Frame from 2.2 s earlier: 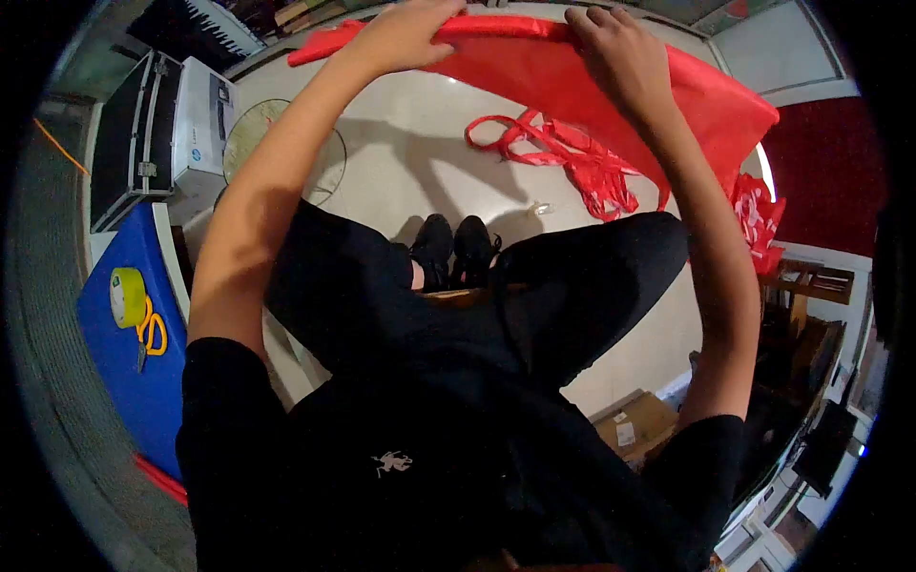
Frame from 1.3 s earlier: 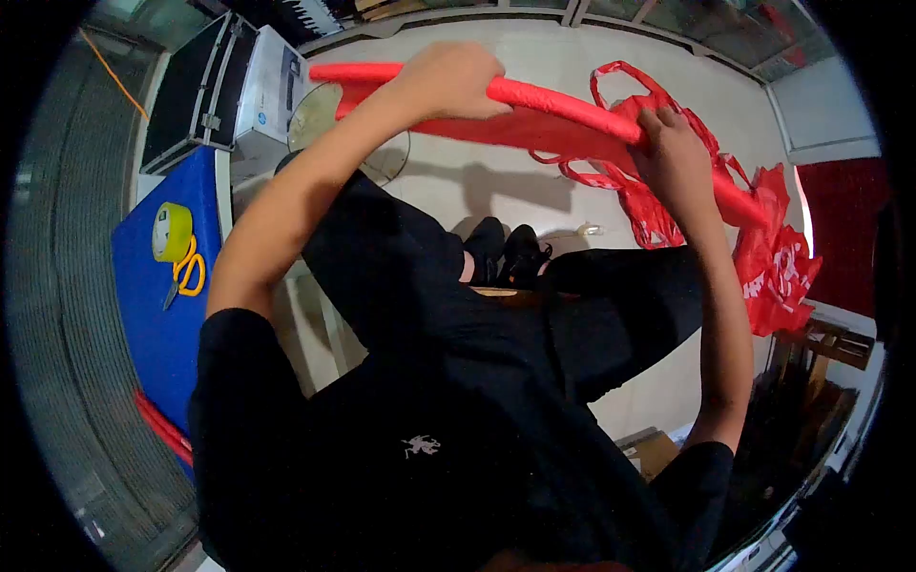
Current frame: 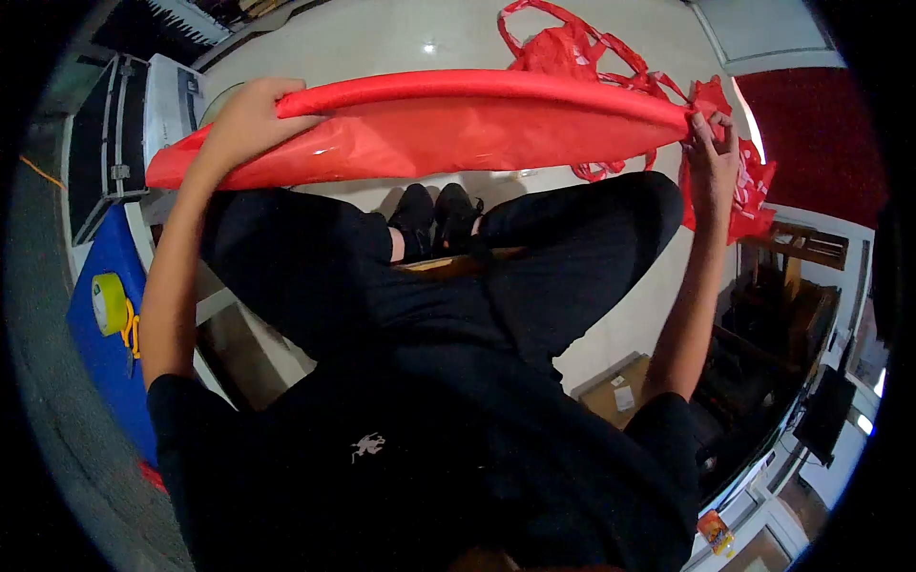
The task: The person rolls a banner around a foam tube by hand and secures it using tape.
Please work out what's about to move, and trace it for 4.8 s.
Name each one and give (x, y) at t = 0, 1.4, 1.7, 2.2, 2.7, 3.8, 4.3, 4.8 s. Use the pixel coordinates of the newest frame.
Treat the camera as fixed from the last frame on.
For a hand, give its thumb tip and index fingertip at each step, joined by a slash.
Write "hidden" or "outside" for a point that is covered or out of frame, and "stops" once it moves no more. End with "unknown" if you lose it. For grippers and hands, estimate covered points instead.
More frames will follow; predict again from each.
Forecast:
red banner rolled on a foam tube: (458, 100) (521, 173) (530, 196) (527, 196) (545, 197) (536, 181) stops
left hand: (314, 116)/(298, 107) (321, 104)/(315, 111) (350, 107)/(353, 91) (336, 99)/(356, 88) (372, 86)/(385, 94) (361, 69)/(380, 59) (353, 83)/(366, 76) (353, 75)/(370, 70)
right hand: (693, 117)/(698, 111) (730, 285)/(736, 266) (720, 297)/(717, 283) (685, 322)/(713, 301) (707, 328)/(728, 311) (708, 304)/(706, 297) (716, 304)/(712, 296) (715, 301)/(712, 295)

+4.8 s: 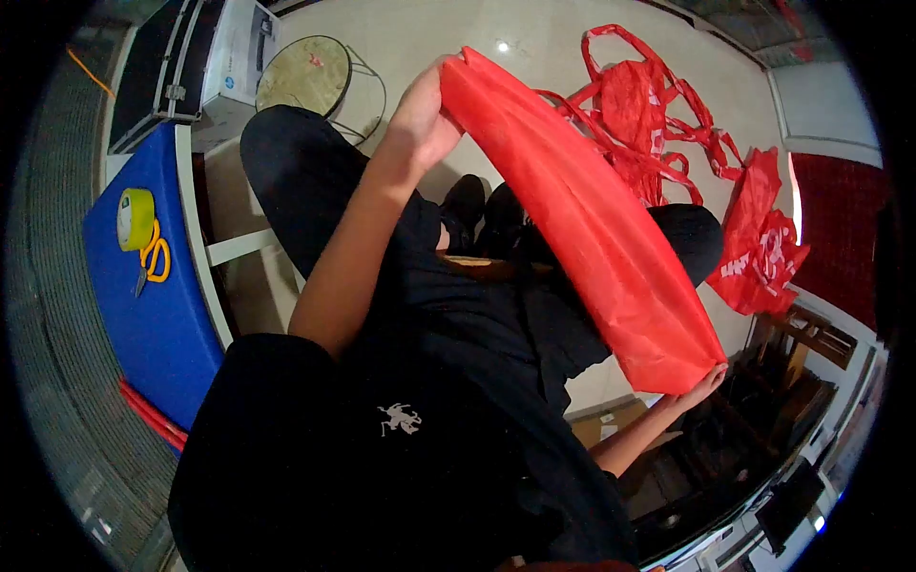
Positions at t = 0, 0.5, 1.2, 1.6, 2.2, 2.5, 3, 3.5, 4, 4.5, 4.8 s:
red banner rolled on a foam tube: (601, 214) (641, 247) (649, 326) (657, 296) (623, 235) (596, 237) (591, 244) (592, 250) (597, 243) (598, 232) (601, 234)
left hand: (457, 60)/(475, 60) (453, 57)/(468, 71) (476, 116)/(448, 127) (426, 85)/(430, 101) (440, 97)/(437, 106) (431, 171)/(436, 128) (470, 123)/(437, 109) (475, 119)/(469, 134) (467, 90)/(465, 89) (475, 73)/(475, 82) (478, 86)/(476, 81)
right hand: (725, 366)/(723, 359) (775, 454)/(785, 434) (763, 517)/(776, 509) (771, 472)/(783, 465) (763, 386)/(763, 383) (746, 364)/(747, 359) (748, 366)/(748, 360) (750, 376)/(752, 371) (739, 374)/(738, 369) stops

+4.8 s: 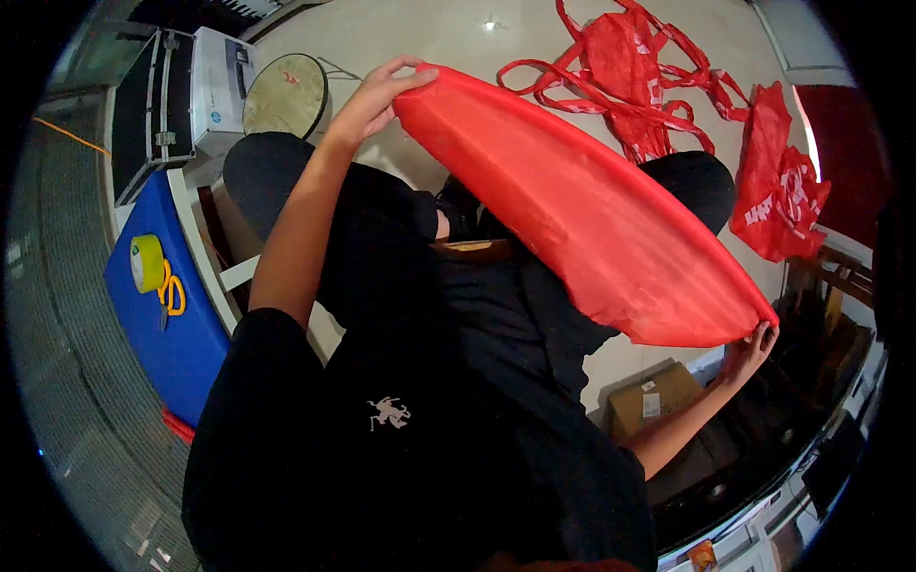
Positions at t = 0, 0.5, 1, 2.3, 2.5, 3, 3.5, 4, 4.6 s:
red banner rolled on a foam tube: (594, 197) (593, 186) (575, 172) (533, 6) outside outside (462, 1) (493, 21) (500, 121)
left hand: (431, 70)/(431, 66) (416, 62)/(416, 45) (380, 83)/(389, 38) (141, 63)/(157, 42) (148, 42)/(157, 27) (163, 55)/(167, 30) (140, 62)/(146, 51) (188, 74)/(191, 49) (236, 112)/(241, 95)
right hand: (765, 326)/(769, 319) (756, 316)/(762, 307) (788, 311)/(784, 297) (826, 159)/(828, 131) (823, 167)/(826, 139) (839, 148)/(830, 128) (817, 144)/(813, 118) (822, 174)/(822, 156) (783, 221)/(770, 204)

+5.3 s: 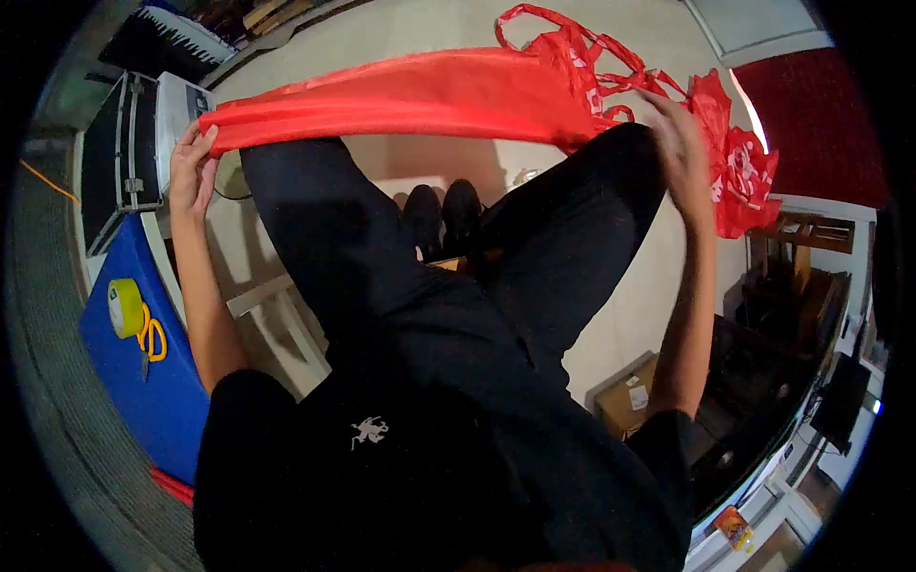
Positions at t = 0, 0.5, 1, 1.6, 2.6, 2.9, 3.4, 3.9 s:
red banner rolled on a foam tube: (429, 103) (385, 121) (474, 56) (488, 77) (482, 98) (481, 100) (456, 97) (436, 94)
left hand: (208, 131)/(212, 118) (204, 144)/(204, 130) (244, 84)/(232, 67) (396, 84)/(388, 60) (405, 110)/(384, 93) (411, 113)/(399, 91) (390, 112)/(383, 91) (372, 112)/(358, 94)
right hand: (658, 122)/(652, 100) (483, 119)/(491, 117) (570, 52)/(579, 37) (575, 93)/(588, 68) (557, 116)/(572, 93) (562, 113)/(567, 84) (530, 107)/(537, 74) (496, 105)/(506, 76)

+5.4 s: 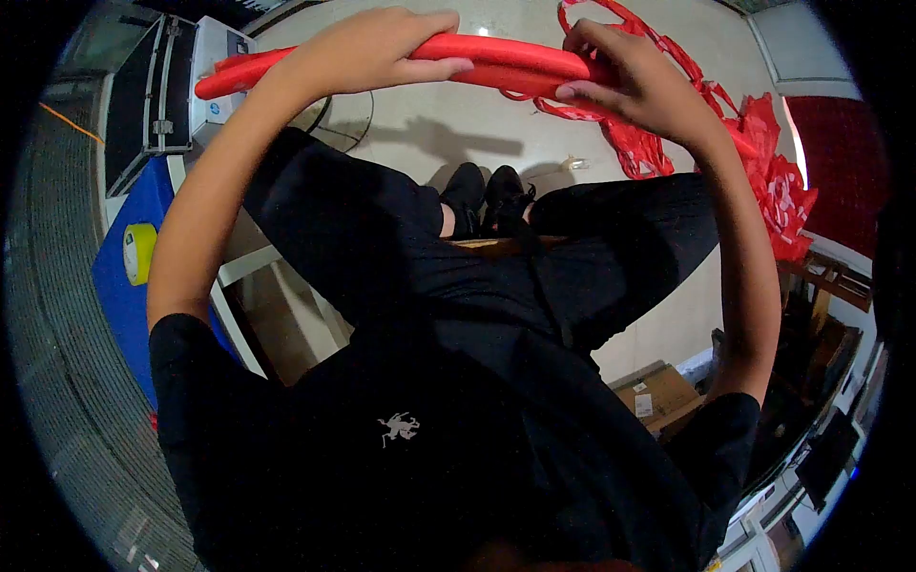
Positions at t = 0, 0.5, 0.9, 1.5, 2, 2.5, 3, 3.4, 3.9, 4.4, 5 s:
red banner rolled on a foam tube: (490, 57) (486, 55) (485, 59) (485, 66) (502, 72) (496, 73) (491, 66) (517, 101) (515, 94) (474, 76) (506, 140)
left hand: (467, 71)/(446, 41) (461, 69)/(443, 46) (467, 78)/(443, 59) (471, 94)/(427, 86) (485, 102)/(457, 84) (479, 98)/(456, 79) (443, 77)/(446, 61) (474, 125)/(432, 123) (477, 132)/(434, 126) (403, 94)/(396, 75) (326, 170)/(323, 149)
right hand: (569, 84)/(573, 55) (568, 69)/(571, 57) (570, 94)/(576, 75) (580, 91)/(585, 55) (581, 103)/(593, 77) (596, 113)/(595, 82) (608, 134)/(609, 87) (635, 109)/(631, 83) (673, 113)/(664, 83) (704, 113)/(700, 78) (746, 207)/(750, 182)

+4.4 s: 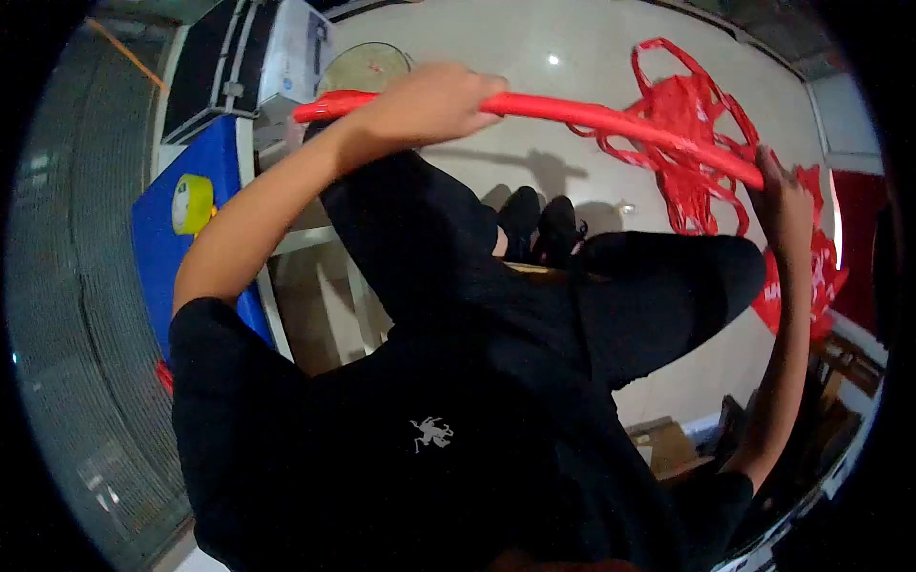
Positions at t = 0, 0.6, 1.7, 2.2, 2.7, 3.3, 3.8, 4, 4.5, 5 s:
red banner rolled on a foam tube: (558, 110) (575, 176) (565, 192) (564, 160) (556, 249) (566, 287) (567, 277) (576, 264) (577, 232) (564, 200)
left hand: (493, 113)/(488, 94) (407, 169)/(407, 148) (345, 123)/(396, 107) (298, 95)/(339, 40) (365, 210)/(387, 197) (379, 283)/(383, 268) (384, 275)/(376, 262) (379, 243)/(373, 235) (365, 198)/(367, 199) (303, 142)/(336, 129)
right hand: (756, 182)/(758, 148) (780, 278)/(788, 254) (747, 320)/(752, 310) (735, 316)/(745, 303) (768, 317)/(776, 302) (771, 303)/(777, 285) (777, 304)/(785, 284) (781, 308)/(789, 287) (779, 312)/(788, 287) (767, 311)/(778, 293)

